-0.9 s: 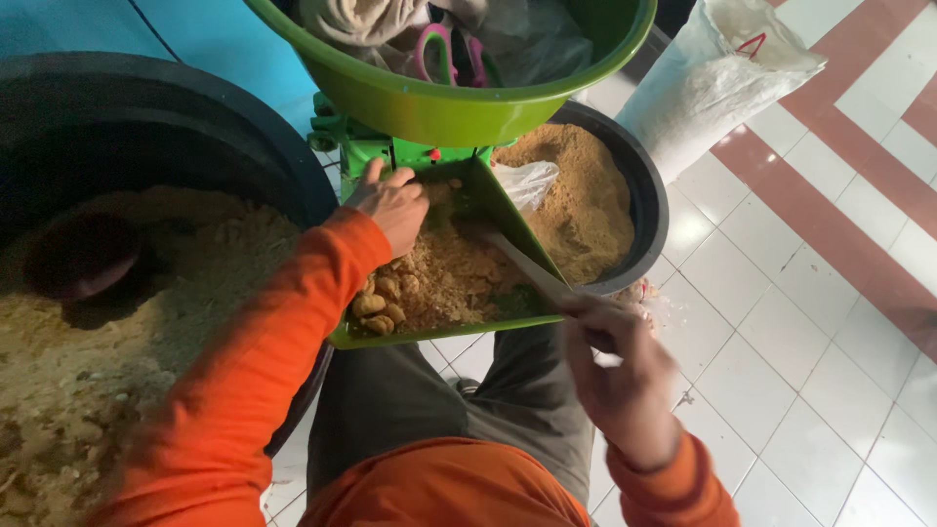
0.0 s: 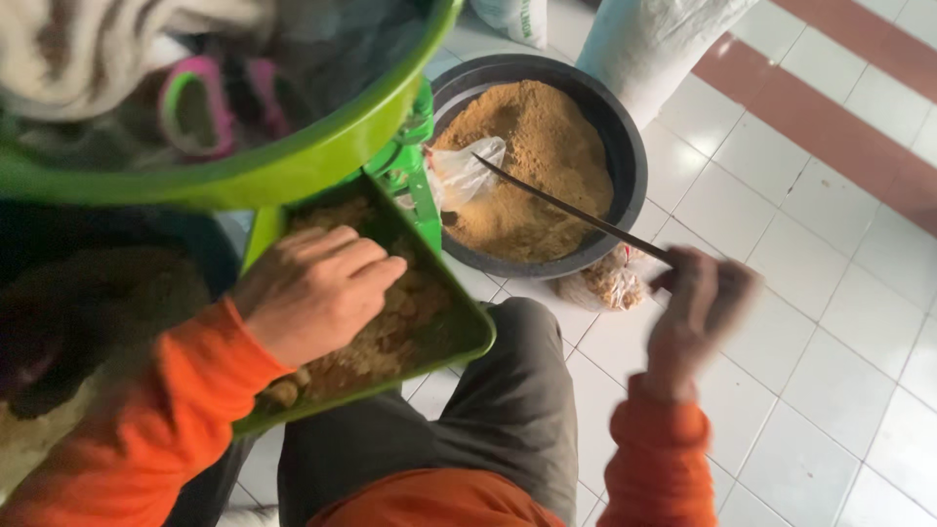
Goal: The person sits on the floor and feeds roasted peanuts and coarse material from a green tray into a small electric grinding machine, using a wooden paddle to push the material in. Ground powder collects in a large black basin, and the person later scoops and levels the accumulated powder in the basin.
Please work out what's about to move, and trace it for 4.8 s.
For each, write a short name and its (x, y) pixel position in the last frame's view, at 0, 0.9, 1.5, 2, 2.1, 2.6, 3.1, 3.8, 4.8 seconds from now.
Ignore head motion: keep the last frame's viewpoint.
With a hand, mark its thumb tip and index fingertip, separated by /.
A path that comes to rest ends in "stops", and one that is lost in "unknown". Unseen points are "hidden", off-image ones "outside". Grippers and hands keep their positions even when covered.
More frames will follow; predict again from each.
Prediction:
flat wooden paddle: (586, 217) (509, 180) (522, 175) (517, 173) (516, 173) (489, 177) (560, 177) (512, 234) (549, 183)
clear plastic spout sleeve: (463, 171) (463, 171) (463, 171) (439, 150) (443, 158) (463, 191) (434, 161) hidden (477, 186)
left hand: (378, 288)/(392, 271) (454, 122)/(444, 120) (453, 113)/(437, 115) (494, 155)/(496, 153) (494, 164)/(499, 164) (483, 159)/(486, 161) (487, 166)/(492, 168) (472, 179)/(467, 161) (485, 183)/(480, 158)
right hand: (705, 262)/(711, 265) (548, 155)/(545, 166) (565, 151)/(559, 164) (494, 158)/(490, 163) (531, 152)/(525, 165) (490, 163)/(488, 165) (591, 163)/(593, 170) (528, 246)/(518, 227) (584, 194)/(583, 187)

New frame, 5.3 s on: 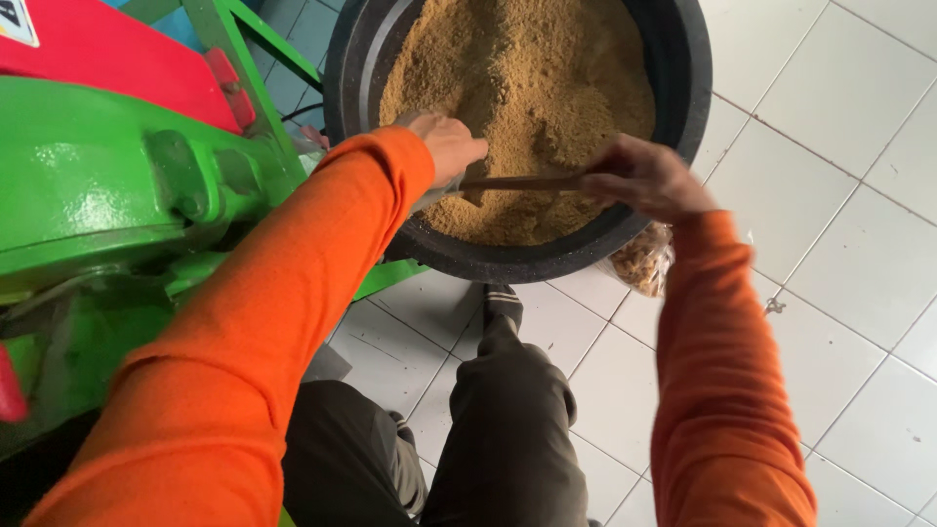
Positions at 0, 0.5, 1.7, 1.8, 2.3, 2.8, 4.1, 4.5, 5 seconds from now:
flat wooden paddle: (533, 183) hidden hidden hidden (496, 153) hidden hidden hidden hidden
left hand: (453, 167)/(462, 157) (453, 168)/(451, 161) (436, 154)/(440, 150) (437, 152)/(438, 149) (429, 182)/(433, 160) (441, 158)/(443, 150) (414, 161)/(415, 162) (400, 169)/(404, 172) (432, 158)/(436, 156)
right hand: (591, 180)/(590, 170) (390, 152)/(391, 147) (450, 146)/(444, 145) (407, 159)/(398, 146) (513, 137)/(508, 145) (423, 166)/(419, 145) (375, 160)/(368, 163) (349, 160)/(342, 166) (420, 153)/(413, 162)

